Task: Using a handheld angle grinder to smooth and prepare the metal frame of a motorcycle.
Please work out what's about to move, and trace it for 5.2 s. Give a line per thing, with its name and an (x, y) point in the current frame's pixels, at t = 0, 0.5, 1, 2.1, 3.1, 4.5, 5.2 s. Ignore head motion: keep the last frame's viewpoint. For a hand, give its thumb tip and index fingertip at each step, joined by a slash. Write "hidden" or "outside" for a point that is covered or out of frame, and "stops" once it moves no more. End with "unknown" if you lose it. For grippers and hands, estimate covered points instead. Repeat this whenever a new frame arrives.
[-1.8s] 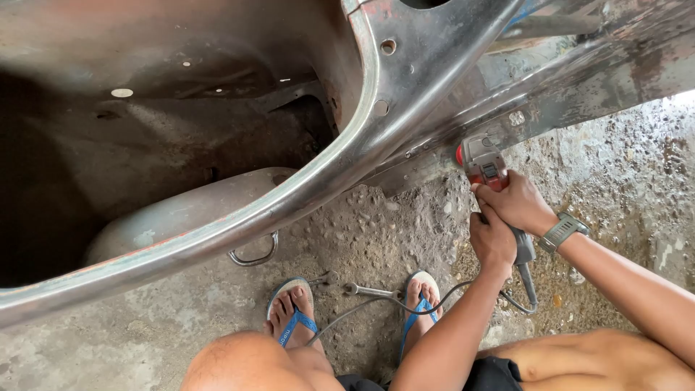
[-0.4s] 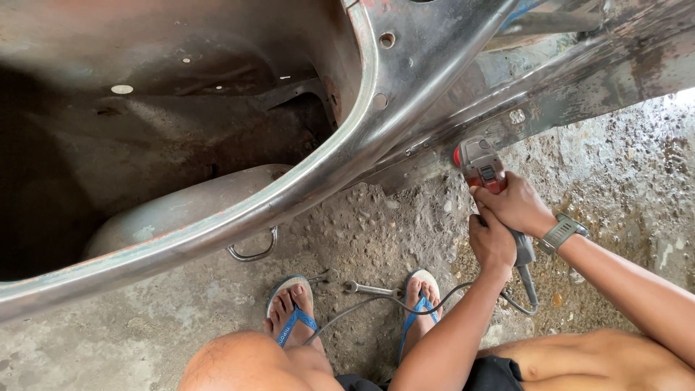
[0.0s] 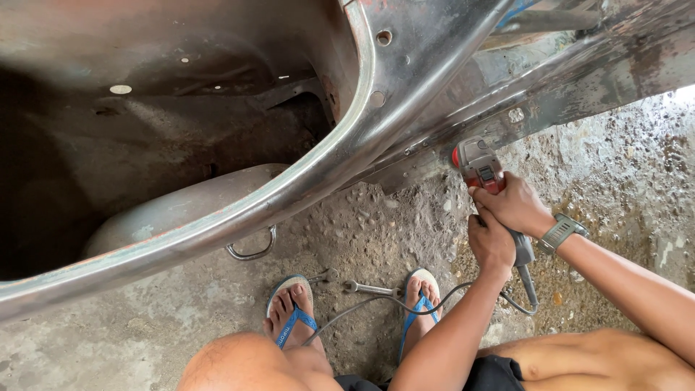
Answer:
red and grey angle grinder: (492, 189) (490, 188) (490, 188) (490, 189) (490, 188) (546, 182) (510, 187)
left hand: (486, 202)/(501, 221) (487, 203)/(503, 221) (485, 205)/(500, 221) (486, 206)/(503, 220) (486, 205)/(502, 221) (536, 197)/(537, 215) (506, 195)/(514, 218)
right hand: (469, 195)/(489, 199) (468, 195)/(488, 198) (467, 193)/(487, 197) (468, 196)/(488, 196) (469, 194)/(490, 194) (534, 183)/(546, 193) (493, 197)/(505, 201)

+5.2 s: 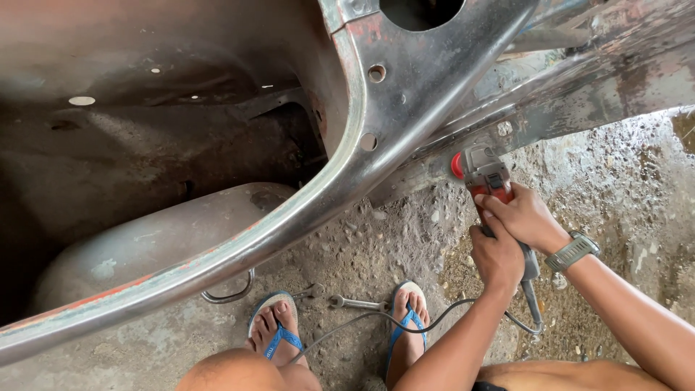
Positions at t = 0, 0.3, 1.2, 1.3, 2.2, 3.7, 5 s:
red and grey angle grinder: (498, 199) (494, 198) (490, 193) (490, 192) (488, 192) (481, 194) (478, 193)
left hand: (495, 210)/(502, 231) (488, 207)/(499, 230) (485, 200)/(494, 225) (484, 201)/(494, 226) (483, 199)/(493, 225) (478, 203)/(487, 228) (475, 202)/(483, 227)
right hand: (482, 208)/(493, 212) (477, 207)/(490, 212) (473, 200)/(487, 211) (472, 198)/(488, 209) (470, 198)/(485, 210) (463, 202)/(475, 211) (461, 199)/(474, 209)

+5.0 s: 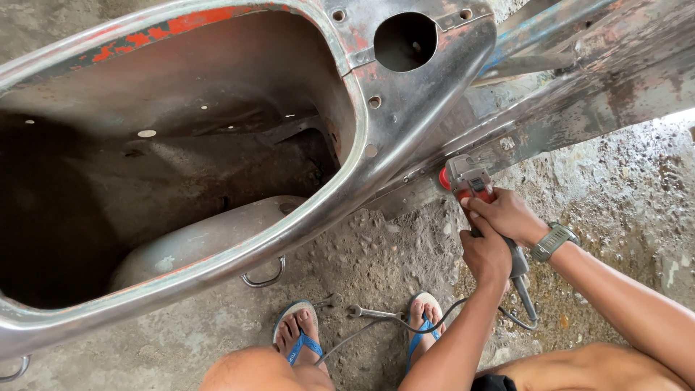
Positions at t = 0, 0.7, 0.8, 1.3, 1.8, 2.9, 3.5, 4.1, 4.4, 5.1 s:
red and grey angle grinder: (481, 200) (486, 203) (486, 204) (484, 201) (484, 201) (481, 202) (495, 206) (497, 203) stops
left hand: (478, 208)/(489, 232) (483, 209)/(494, 233) (482, 210)/(491, 234) (482, 207)/(493, 232) (481, 206)/(492, 231) (477, 207)/(489, 231) (492, 216)/(499, 237) (493, 213)/(502, 236) (492, 211)/(501, 234) (495, 207)/(505, 230)
right hand: (465, 207)/(480, 217) (468, 209)/(483, 219) (468, 211)/(482, 218) (468, 208)/(482, 218) (469, 207)/(482, 217) (466, 208)/(481, 217) (481, 214)/(492, 223) (485, 211)/(495, 221) stops

